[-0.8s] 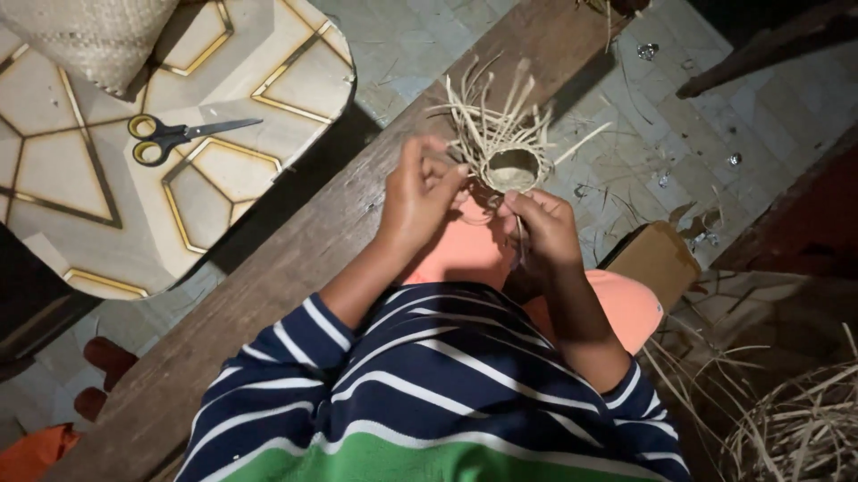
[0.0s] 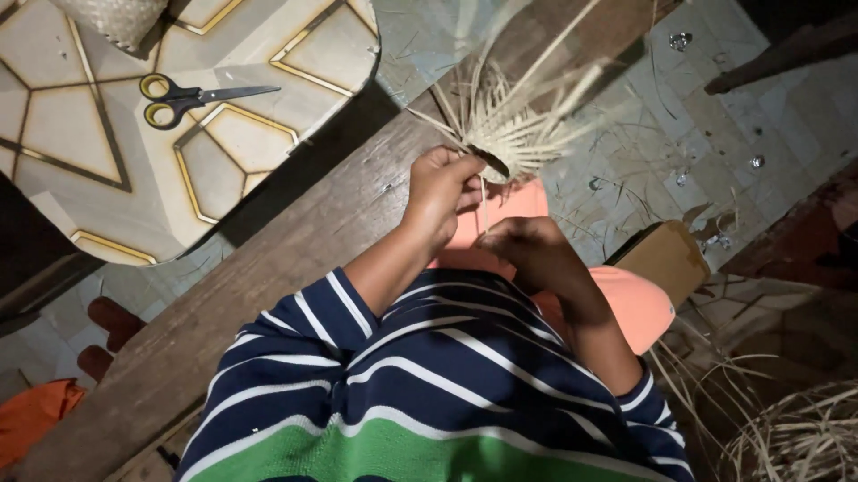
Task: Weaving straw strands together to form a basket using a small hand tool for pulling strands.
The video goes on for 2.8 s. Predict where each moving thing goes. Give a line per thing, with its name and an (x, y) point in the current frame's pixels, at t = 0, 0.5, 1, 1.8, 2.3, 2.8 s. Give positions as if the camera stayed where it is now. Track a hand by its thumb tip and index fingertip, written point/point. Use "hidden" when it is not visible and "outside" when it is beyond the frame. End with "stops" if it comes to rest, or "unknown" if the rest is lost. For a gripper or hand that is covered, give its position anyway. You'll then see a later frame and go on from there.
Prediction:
partly woven straw basket: (505, 145) (526, 150) (514, 146) stops
left hand: (481, 164)/(473, 166) (501, 176)/(490, 191) (494, 172)/(491, 186) stops
right hand: (485, 241)/(488, 247) (530, 180)/(520, 202) (523, 186)/(514, 203) (502, 201)/(503, 209) (516, 210)/(516, 219) (500, 183)/(509, 204)

